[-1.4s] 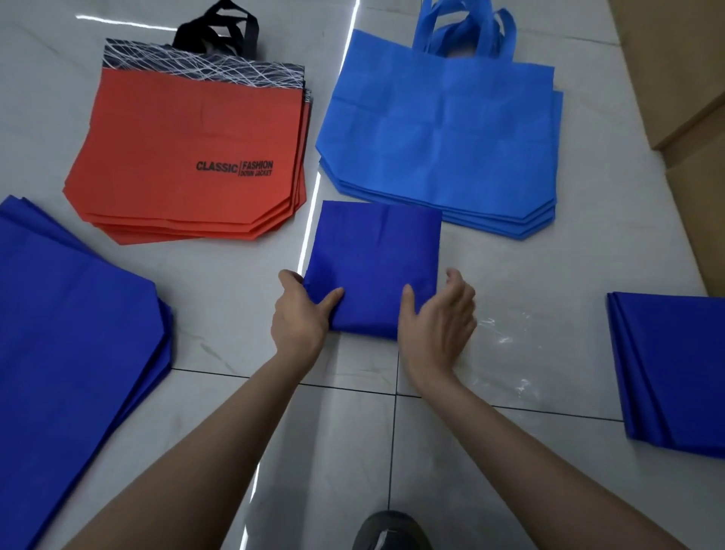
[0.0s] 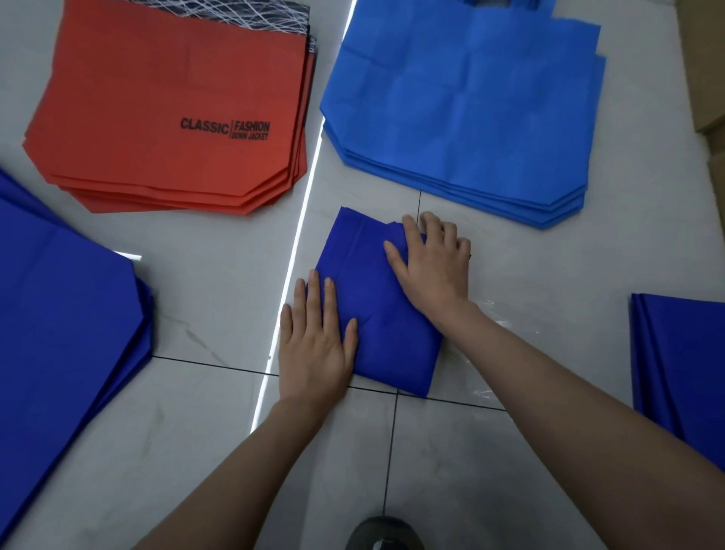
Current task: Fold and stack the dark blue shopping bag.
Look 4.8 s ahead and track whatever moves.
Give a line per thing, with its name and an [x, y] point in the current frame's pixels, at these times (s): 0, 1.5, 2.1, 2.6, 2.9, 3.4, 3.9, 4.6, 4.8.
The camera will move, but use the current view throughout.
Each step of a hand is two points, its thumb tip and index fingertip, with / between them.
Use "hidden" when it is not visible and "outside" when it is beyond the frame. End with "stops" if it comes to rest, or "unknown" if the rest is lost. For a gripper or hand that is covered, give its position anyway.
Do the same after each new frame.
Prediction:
dark blue shopping bag: [379, 304] outside outside outside stops
dark blue shopping bag: [51, 329] [51, 329] [51, 329] [51, 329] [51, 329] outside outside [327, 361] [339, 367]
left hand: [350, 316]/[323, 284] [560, 361]/[561, 321] [451, 407]/[441, 369] [391, 402]/[391, 356] [237, 377]/[228, 334] [133, 384]/[99, 339] [212, 455]/[226, 378] [265, 409]/[253, 322] [266, 403]/[264, 321]
right hand: [391, 243]/[412, 220] outside [632, 402]/[691, 358] [543, 366]/[563, 321] [356, 372]/[352, 321] [303, 389]/[303, 329] [270, 297]/[265, 291] [380, 356]/[384, 314] [343, 389]/[330, 336]

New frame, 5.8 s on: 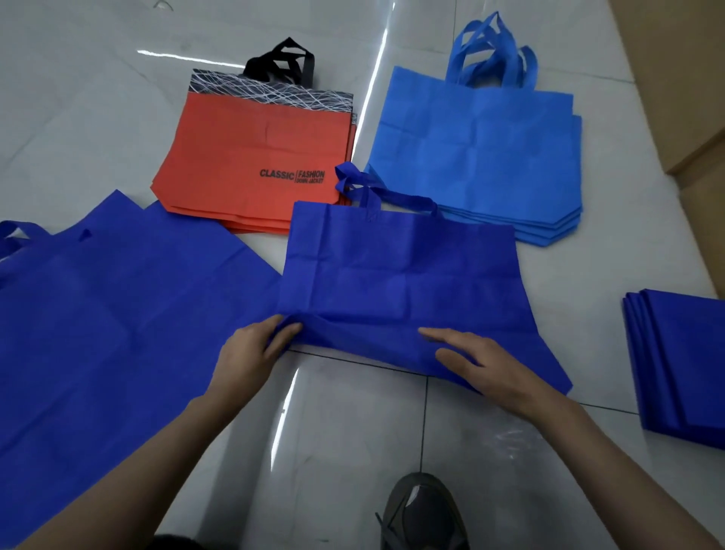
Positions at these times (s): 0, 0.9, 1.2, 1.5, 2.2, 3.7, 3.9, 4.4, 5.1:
dark blue shopping bag: [408, 293] [418, 273] [417, 277] [416, 300] [418, 306] [414, 306] [410, 306] [421, 294] [418, 315]
left hand: [299, 322]/[280, 344] [295, 273]/[284, 284] [317, 274]/[301, 275] [311, 295]/[285, 296] [346, 313]/[333, 284] [356, 295]/[351, 267] [355, 296]/[351, 268] [362, 299]/[351, 267] [388, 262]/[379, 266]
right hand: [431, 347]/[414, 325] [545, 286]/[532, 311] [540, 315]/[531, 326] [540, 328]/[541, 336] [434, 335]/[436, 304] [440, 258]/[469, 236] [432, 240]/[439, 232] [446, 328]/[425, 296] [459, 337]/[440, 306]

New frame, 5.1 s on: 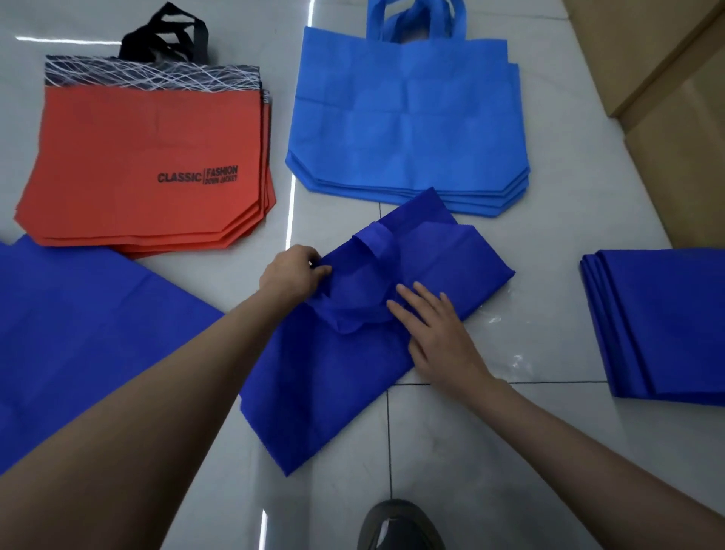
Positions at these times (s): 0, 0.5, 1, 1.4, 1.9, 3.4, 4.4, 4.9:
dark blue shopping bag: [365, 323] [348, 345] [331, 346] [328, 339] [344, 242] [338, 267] [337, 336] [353, 334]
left hand: [327, 262]/[319, 267] [290, 320]/[294, 334] [259, 321]/[270, 318] [260, 345]/[305, 312] [295, 272]/[284, 293] [332, 296]/[315, 255] [318, 334]/[296, 308] [323, 345]/[296, 318]
right hand: [415, 335]/[392, 303] [409, 350]/[376, 325] [403, 373]/[371, 331] [395, 369]/[362, 326] [392, 279]/[391, 315] [333, 252]/[330, 218] [352, 314]/[353, 274] [404, 329]/[418, 293]

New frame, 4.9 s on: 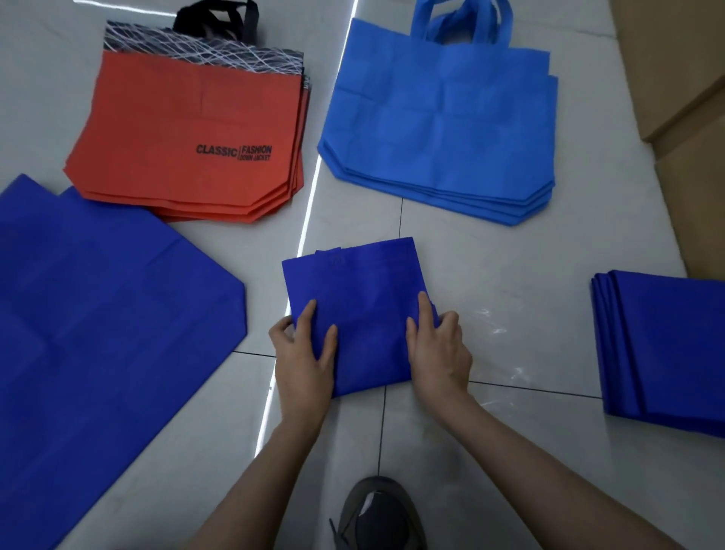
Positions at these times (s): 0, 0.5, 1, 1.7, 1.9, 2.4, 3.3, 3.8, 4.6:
dark blue shopping bag: [362, 315] [446, 312] outside [718, 334] outside outside [616, 338] stops
dark blue shopping bag: [91, 346] [91, 346] [91, 346] [91, 346] [91, 346] [91, 346] outside [85, 383] [93, 377]
left hand: [332, 325]/[310, 297] [401, 314]/[396, 272] [556, 325]/[566, 305] [460, 352]/[478, 356] [455, 350]/[474, 357] [402, 354]/[424, 361] [204, 367]/[160, 319] [183, 373]/[158, 340] outside
right hand: [410, 321]/[427, 289] [470, 332]/[480, 296] outside [591, 365]/[629, 333] [615, 344]/[651, 322] [607, 351]/[611, 301] [290, 329]/[280, 294] [239, 302]/[235, 301] [244, 295]/[236, 287]

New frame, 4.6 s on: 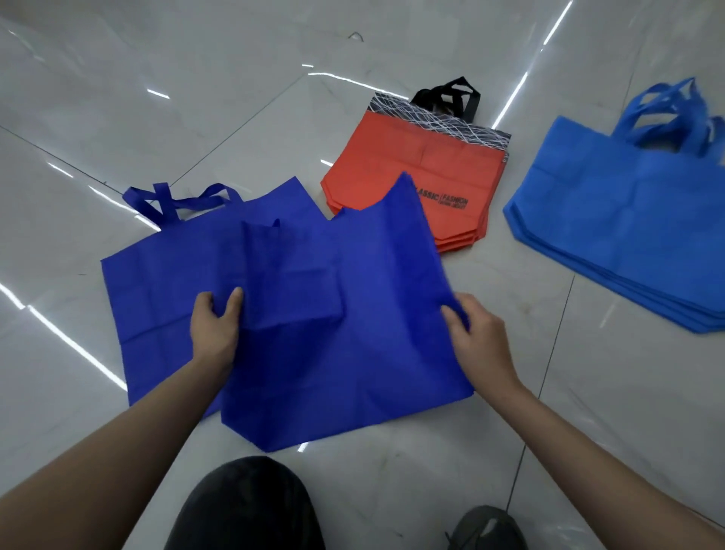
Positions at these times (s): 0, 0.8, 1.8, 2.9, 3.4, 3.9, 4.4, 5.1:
dark blue shopping bag: [342, 323] [493, 317] [507, 296] [494, 312] [477, 304] [481, 308] [479, 303] [484, 323]
left hand: [238, 286]/[231, 298] [428, 412]/[438, 348] [369, 334]/[380, 327] [379, 294]/[355, 296] [364, 292]/[341, 287] [417, 311]/[410, 290] [414, 310]/[407, 285] [457, 326]/[438, 292]
right hand: [445, 305]/[437, 298] [591, 372]/[593, 373] [512, 361]/[512, 371] [597, 327]/[611, 350] [589, 335]/[590, 350] [432, 309]/[433, 291] [507, 316]/[514, 289] [512, 328]/[519, 299]

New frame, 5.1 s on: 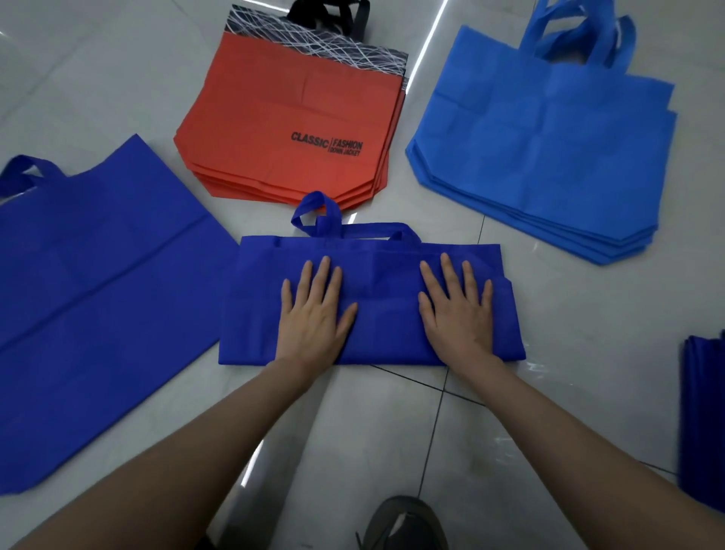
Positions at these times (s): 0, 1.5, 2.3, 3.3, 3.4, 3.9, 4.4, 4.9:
dark blue shopping bag: [372, 304] [377, 312] [372, 313] [379, 327] [378, 335] [387, 345] [384, 347] [382, 349]
left hand: [355, 303]/[336, 263] [326, 301]/[318, 270] [331, 305]/[319, 272] [324, 273]/[305, 267] [319, 274]/[303, 284] [325, 279]/[312, 266] [335, 251]/[346, 236] [327, 286]/[341, 288]
right hand: [421, 291]/[428, 257] [353, 316]/[351, 287] [398, 313]/[397, 277] [394, 242]/[411, 247] [385, 249]/[398, 249] [427, 232]/[447, 204] [381, 221]/[414, 191] [357, 267]/[323, 212]

